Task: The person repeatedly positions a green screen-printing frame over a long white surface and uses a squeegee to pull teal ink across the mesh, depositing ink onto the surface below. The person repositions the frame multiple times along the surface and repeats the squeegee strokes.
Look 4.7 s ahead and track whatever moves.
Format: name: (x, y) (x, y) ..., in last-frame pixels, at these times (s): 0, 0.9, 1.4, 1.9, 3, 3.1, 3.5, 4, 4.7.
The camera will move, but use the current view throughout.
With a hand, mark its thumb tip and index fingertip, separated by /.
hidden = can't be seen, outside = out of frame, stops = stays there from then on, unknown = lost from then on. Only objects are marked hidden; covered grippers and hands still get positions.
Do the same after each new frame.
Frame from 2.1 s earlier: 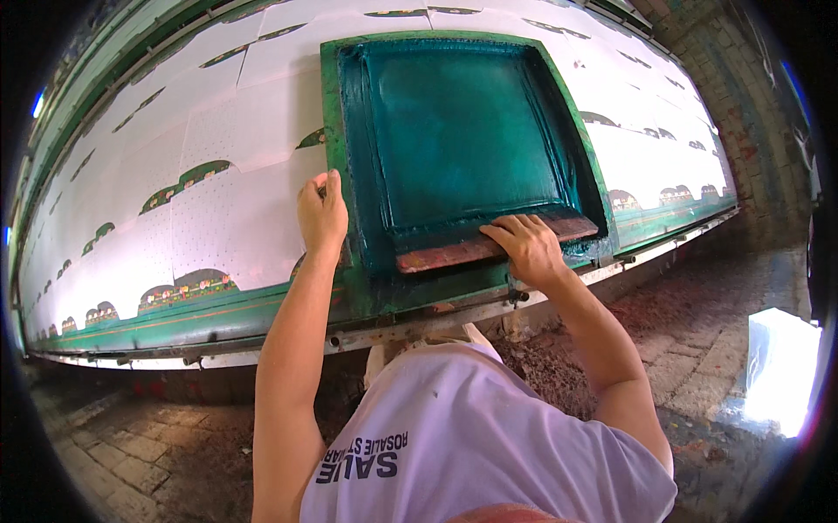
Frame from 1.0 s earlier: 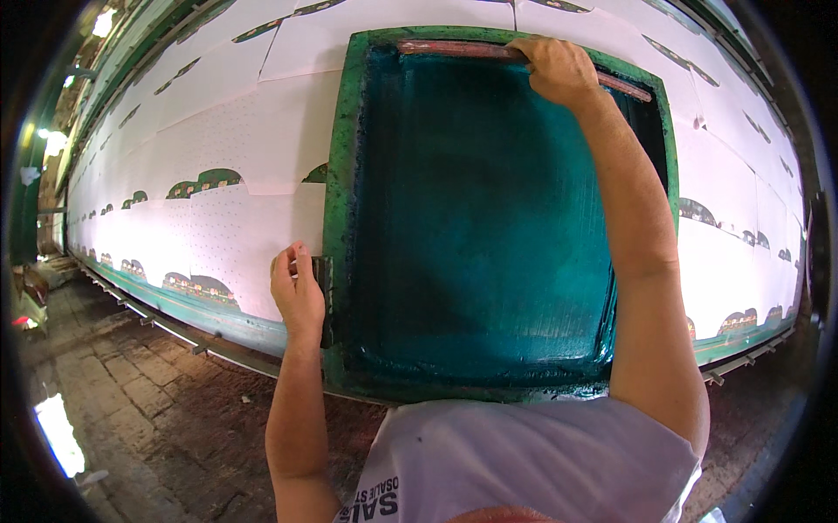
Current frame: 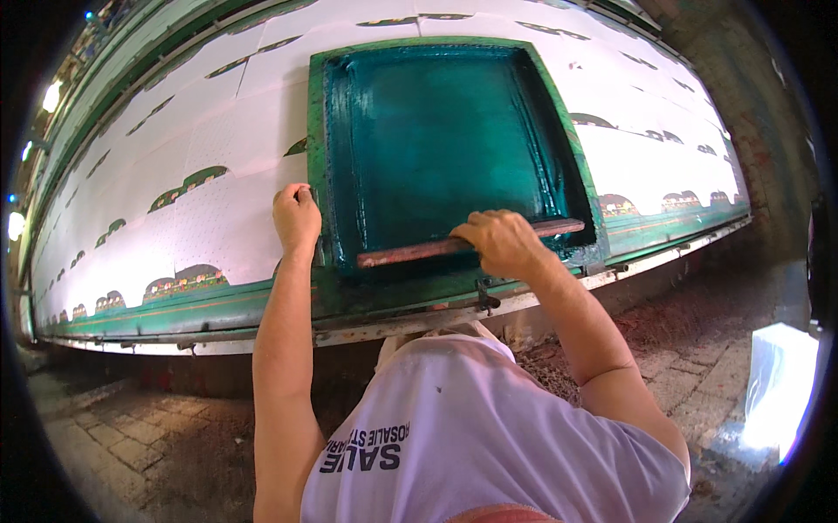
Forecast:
green screen-printing frame: (448, 154) (420, 159) (401, 167) (399, 178) (409, 182) (419, 180) (464, 152) (520, 134) (644, 139)
reddish wooden squeegee: (474, 243) (488, 270) (488, 270) (488, 270) (488, 270) (488, 270) (484, 270) (546, 243) (677, 213)
left hand: (302, 188)/(304, 188) (259, 204)/(255, 210) (252, 212)/(246, 229) (250, 222)/(245, 240) (252, 218)/(252, 236) (258, 208)/(260, 231) (271, 194)/(284, 216) (288, 166)/(309, 187) (533, 128)/(535, 147)
right hand: (479, 246)/(457, 234) (637, 175)/(628, 166) (637, 136)/(628, 128) (604, 88)/(593, 82) (591, 162)/(582, 142) (591, 173)/(581, 150) (602, 171)/(589, 163) (642, 143)/(616, 128) (699, 163)/(683, 152)

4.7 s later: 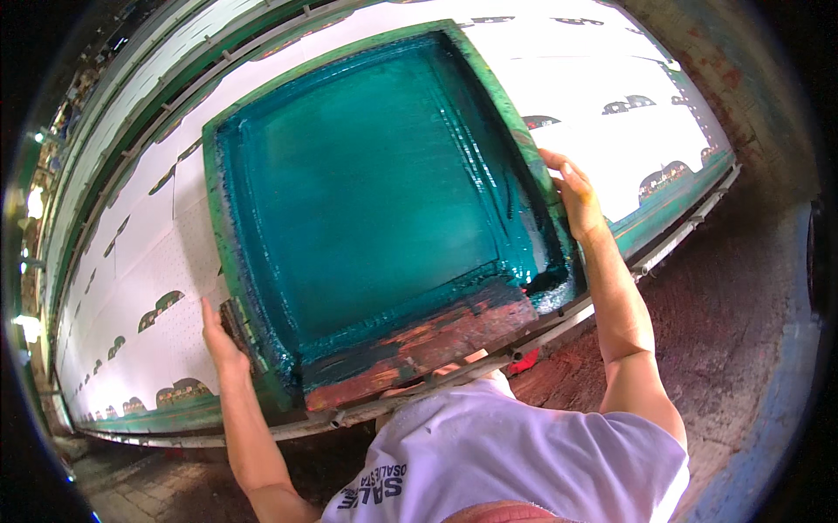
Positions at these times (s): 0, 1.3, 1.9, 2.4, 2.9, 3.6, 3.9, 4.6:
green screen-printing frame: (380, 203) (425, 201) (422, 222) (417, 205) (414, 203) (418, 205) (421, 206) (427, 207)
reddish wooden squeegee: (422, 346) (480, 326) (487, 323) (410, 183) (372, 84) (388, 99) (419, 170) (483, 322)
left hand: (202, 298)/(235, 296) (282, 279)/(302, 290) (309, 274)/(284, 267) (300, 287)/(278, 281) (296, 301)/(270, 297) (286, 297)/(281, 291) (285, 287)/(284, 281) (295, 272)/(285, 271)
right hand: (563, 166)/(537, 152) (516, 326)/(494, 311) (499, 322)/(474, 305) (432, 181)/(403, 172) (387, 82)/(368, 78) (395, 99)/(379, 97) (432, 165)/(417, 163) (489, 332)/(470, 310)

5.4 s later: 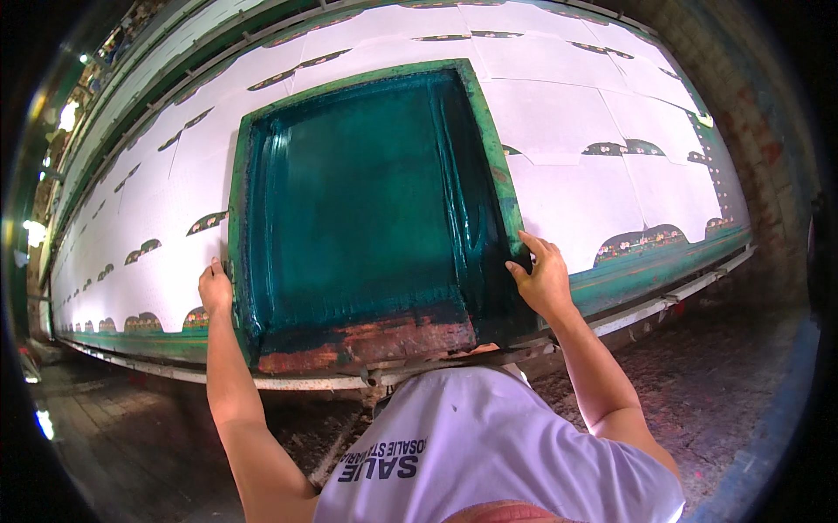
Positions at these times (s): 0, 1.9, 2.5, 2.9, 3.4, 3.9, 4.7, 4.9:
green screen-printing frame: (371, 209) (611, 170) (617, 165) (611, 171) (613, 181) (626, 178) stops
reddish wooden squeegee: (369, 343) (636, 288) (642, 281) (642, 281) (642, 281) (649, 268) (640, 224) (618, 164)
left hand: (213, 256)/(215, 265) (464, 202)/(481, 210) (537, 189)/(529, 215) (532, 190)/(520, 215) (527, 198)/(510, 220) (543, 195)/(510, 189) (541, 199)/(510, 191) (536, 202)/(503, 195)
right hand: (512, 266)/(522, 232) (684, 218)/(683, 201) (692, 218)/(691, 203) (688, 219)/(687, 205) (687, 250)/(685, 237) (670, 271)/(660, 257) (650, 225)/(641, 210) (629, 167)/(617, 153)

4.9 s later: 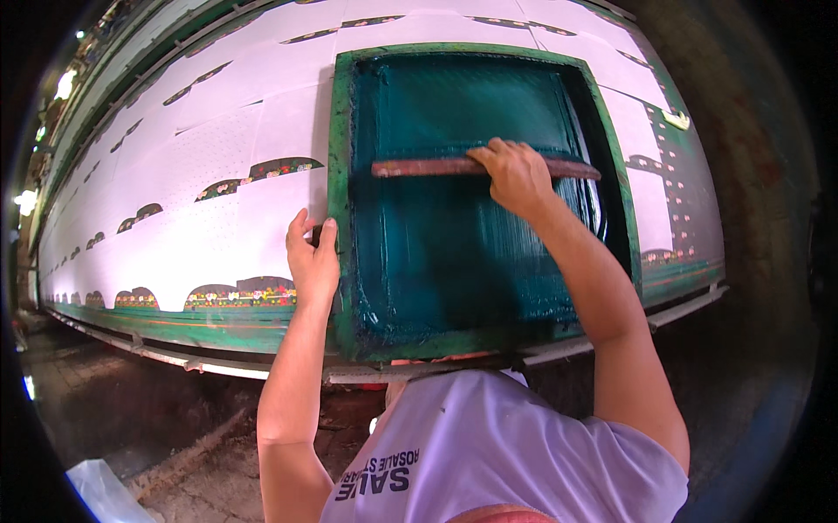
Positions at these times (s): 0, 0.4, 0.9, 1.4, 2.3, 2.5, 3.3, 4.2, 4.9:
green screen-printing frame: (481, 190) (474, 186) (472, 189) (483, 188) (487, 182) (476, 182) (499, 186) (631, 195) (710, 212)
reddish wooden squeegee: (487, 167) (475, 71) (478, 61) (493, 166) (496, 331) (514, 328) (506, 332) (649, 333) (721, 319)
left hand: (330, 222)/(305, 211) (313, 232)/(289, 225) (315, 235)/(293, 228) (329, 216)/(320, 212) (331, 208)/(320, 208) (308, 212)/(303, 214) (300, 217)/(306, 236) (378, 200)/(398, 225) (606, 205)/(599, 234)
right hand: (495, 171)/(474, 152) (478, 71)/(460, 59) (482, 63)/(464, 48) (499, 169)/(484, 158) (525, 335)/(525, 308) (596, 282)/(602, 261) (634, 226)/(633, 207) (717, 233)/(703, 206) (748, 265)/(737, 242)

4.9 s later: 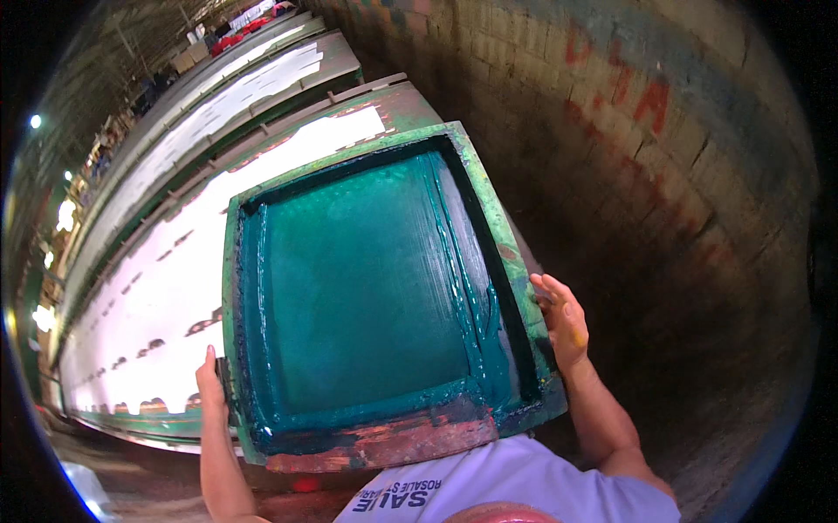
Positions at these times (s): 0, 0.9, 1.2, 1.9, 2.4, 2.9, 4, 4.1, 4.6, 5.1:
green screen-printing frame: (373, 290) (553, 220) (550, 200) (477, 106) (433, 67) (376, 61) (367, 115) (376, 120) (414, 123) (413, 105)
reddish wooden squeegee: (385, 441) (622, 337) (630, 297) (545, 158) (491, 78) (433, 57) (424, 79) (424, 82) (419, 96) (402, 92)
left hand: (208, 346)/(230, 364) (391, 269)/(402, 290) (410, 264)/(421, 280) (381, 132)/(389, 156) (353, 100)/(361, 117) (326, 108)/(337, 119) (487, 111)/(486, 118) (503, 107)/(500, 115) (518, 75)/(524, 95) (495, 65)/(489, 75)
right hand: (566, 307)/(543, 276) (692, 231)/(670, 214) (679, 198)/(658, 183) (603, 107)/(586, 97) (530, 50)/(512, 47) (451, 24)/(435, 26) (330, 62)/(324, 72) (326, 69)/(322, 79) (327, 97)/(329, 106) (329, 88)/(330, 96)

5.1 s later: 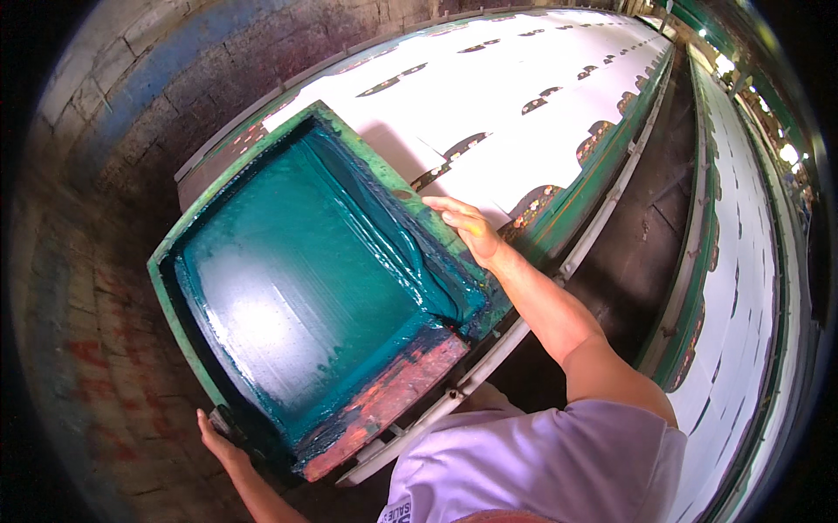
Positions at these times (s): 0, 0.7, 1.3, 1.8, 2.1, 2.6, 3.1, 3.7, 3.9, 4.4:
green screen-printing frame: (314, 281) (307, 284) (308, 297) (308, 297) (308, 297) (308, 297) (314, 306) (297, 314) (296, 313) (304, 315)
reddish wooden squeegee: (385, 401) (379, 405) (371, 409) (372, 376) (356, 391) (381, 393) (318, 325) (245, 208) (249, 201) (259, 229)
left hand: (197, 411)/(220, 411) (200, 409)/(219, 409) (203, 399)/(187, 398) outside unknown
right hand: (443, 216)/(424, 201) (436, 216)/(420, 200) (397, 415)/(378, 404) (372, 387)/(346, 383) (373, 382)/(347, 384) (399, 385)/(374, 385) (329, 320)/(306, 319) (247, 207)/(235, 211) (256, 196)/(241, 198) (265, 223)/(257, 230)

